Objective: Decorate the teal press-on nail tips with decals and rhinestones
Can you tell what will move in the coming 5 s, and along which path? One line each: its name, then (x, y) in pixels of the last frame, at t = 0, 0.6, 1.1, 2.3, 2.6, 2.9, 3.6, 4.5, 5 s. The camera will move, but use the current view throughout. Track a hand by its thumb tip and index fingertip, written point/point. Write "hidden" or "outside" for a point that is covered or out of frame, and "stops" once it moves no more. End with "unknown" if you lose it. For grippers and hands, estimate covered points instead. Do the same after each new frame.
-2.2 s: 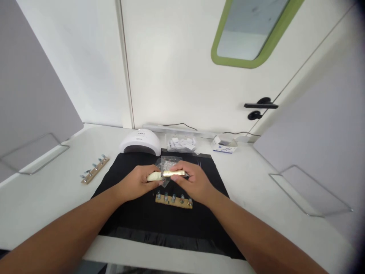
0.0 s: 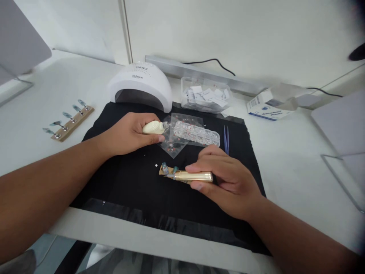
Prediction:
cream gel polish bottle: (153, 128) (154, 129) (153, 130) (154, 131) (154, 131) (152, 138) (157, 144) (151, 134) (150, 132)
gold polish cap with brush: (194, 176) (201, 165) (200, 157) (196, 160) (201, 155) (225, 144) (214, 143) (210, 157) (208, 164)
left hand: (165, 139)/(156, 135) (165, 139)/(157, 136) (165, 140)/(158, 137) (164, 141)/(157, 137) (164, 141)/(157, 137) (165, 149)/(160, 144) (168, 154)/(162, 151) (163, 143)/(158, 140) (161, 140)/(156, 137)
right hand: (191, 178)/(185, 171) (196, 168)/(191, 161) (197, 161)/(191, 154) (193, 160)/(187, 154) (196, 156)/(193, 150) (227, 144)/(221, 137) (212, 144)/(205, 138) (209, 158)/(200, 154) (204, 164)/(198, 160)

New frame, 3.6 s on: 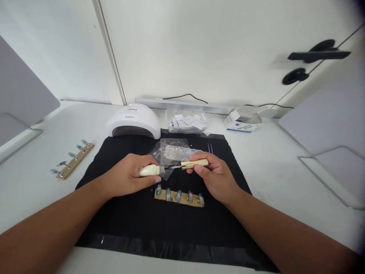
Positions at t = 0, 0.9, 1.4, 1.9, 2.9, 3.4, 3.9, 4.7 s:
cream gel polish bottle: (150, 170) (144, 163) (144, 160) (143, 161) (142, 161) (144, 157) (147, 158) (161, 175)
gold polish cap with brush: (194, 164) (193, 176) (193, 183) (192, 175) (194, 172) (197, 173) (195, 170) (186, 178)
left hand: (160, 178)/(155, 176) (155, 169)/(151, 166) (154, 166)/(149, 164) (152, 166)/(149, 163) (146, 165)/(144, 160) (149, 162)/(150, 158) (150, 166)/(153, 159) (164, 183)/(168, 171)
right hand: (193, 165)/(188, 160) (192, 178)/(186, 175) (189, 183)/(185, 180) (188, 175)/(186, 175) (193, 173)/(188, 172) (195, 175)/(191, 170) (192, 173)/(190, 167) (183, 182)/(181, 177)

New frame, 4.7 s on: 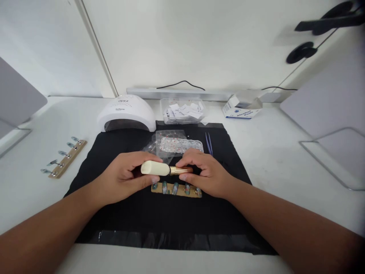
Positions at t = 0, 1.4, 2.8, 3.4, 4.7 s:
cream gel polish bottle: (155, 168) (139, 147) (140, 146) (140, 148) (145, 159)
gold polish cap with brush: (181, 170) (200, 170) (198, 172) (199, 174) (198, 162)
left hand: (158, 177)/(162, 164) (143, 152)/(144, 149) (143, 152)/(144, 149) (144, 153)/(144, 150) (148, 167)/(152, 156)
right hand: (179, 175)/(176, 169) (199, 171)/(196, 174) (199, 173)/(197, 177) (198, 173)/(196, 175) (193, 165)/(191, 158)

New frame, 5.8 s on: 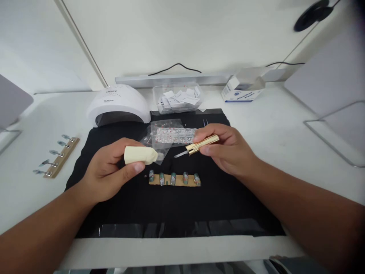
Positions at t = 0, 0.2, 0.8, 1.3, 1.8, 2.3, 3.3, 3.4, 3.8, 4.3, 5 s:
cream gel polish bottle: (140, 155) (136, 148) (140, 151) (141, 152) (140, 151) (140, 153) (141, 155) (142, 155) (136, 152) (140, 155) (150, 164)
gold polish cap with brush: (202, 144) (204, 153) (202, 153) (200, 156) (203, 150) (204, 149) (207, 145) (207, 145) (195, 146) (191, 148) (187, 160)
left hand: (142, 162)/(148, 151) (139, 153)/(142, 147) (141, 158)/(146, 149) (141, 158)/(146, 149) (141, 158)/(146, 150) (140, 158)/(146, 150) (143, 161)/(148, 152) (142, 160)/(147, 152) (138, 159)/(143, 151) (142, 162)/(148, 153) (152, 172)/(161, 159)
right hand: (196, 150)/(196, 142) (199, 158)/(198, 154) (196, 153)/(197, 155) (195, 156)/(195, 157) (198, 151)/(199, 153) (198, 149)/(200, 150) (202, 144)/(202, 145) (201, 145)/(200, 144) (190, 149)/(189, 144) (186, 151)/(182, 146) (181, 169)/(182, 162)

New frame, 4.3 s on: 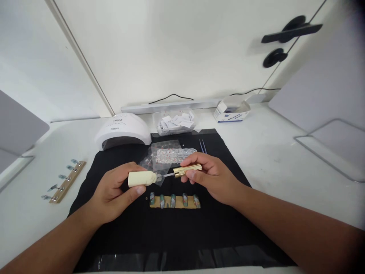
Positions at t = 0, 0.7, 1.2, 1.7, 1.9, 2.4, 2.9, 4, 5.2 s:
cream gel polish bottle: (142, 178) (151, 187) (137, 173) stops
gold polish cap with brush: (188, 170) (184, 182) (207, 164) (205, 169) (205, 178) (204, 178) (204, 174) (206, 176) (205, 163)
left hand: (143, 185)/(149, 176) (153, 194)/(160, 182) (139, 179)/(144, 170) stops
right hand: (183, 173)/(180, 168) (179, 191)/(180, 184) (205, 170)/(202, 165) (204, 169)/(201, 170) (202, 177)/(201, 179) (201, 177)/(199, 178) (201, 173)/(201, 176) (204, 175)/(203, 176) (203, 163)/(203, 163)

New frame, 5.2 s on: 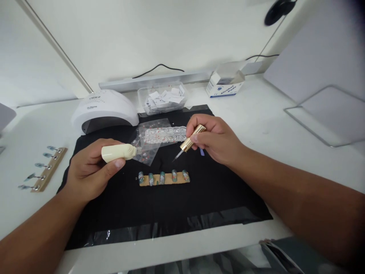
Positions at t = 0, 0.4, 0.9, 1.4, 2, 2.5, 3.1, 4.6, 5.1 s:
cream gel polish bottle: (118, 153) (123, 154) (124, 155) (136, 161) (113, 145) (117, 145) stops
gold polish cap with brush: (193, 138) (181, 147) (178, 148) (168, 155) (180, 159) (181, 170) (181, 166) (182, 157) (180, 159)
left hand: (123, 159)/(125, 148) (126, 160)/(128, 150) (127, 161)/(132, 152) (138, 169)/(142, 157) (121, 149)/(121, 143) (124, 151)/(124, 143) (125, 153)/(124, 144) stops
right hand: (190, 137)/(191, 137) (179, 151)/(180, 145) (175, 153)/(178, 146) (165, 161)/(166, 157) (176, 161)/(178, 162) (177, 171)/(181, 174) (178, 166)/(180, 168) (177, 160)/(179, 159) (176, 161)/(178, 160)

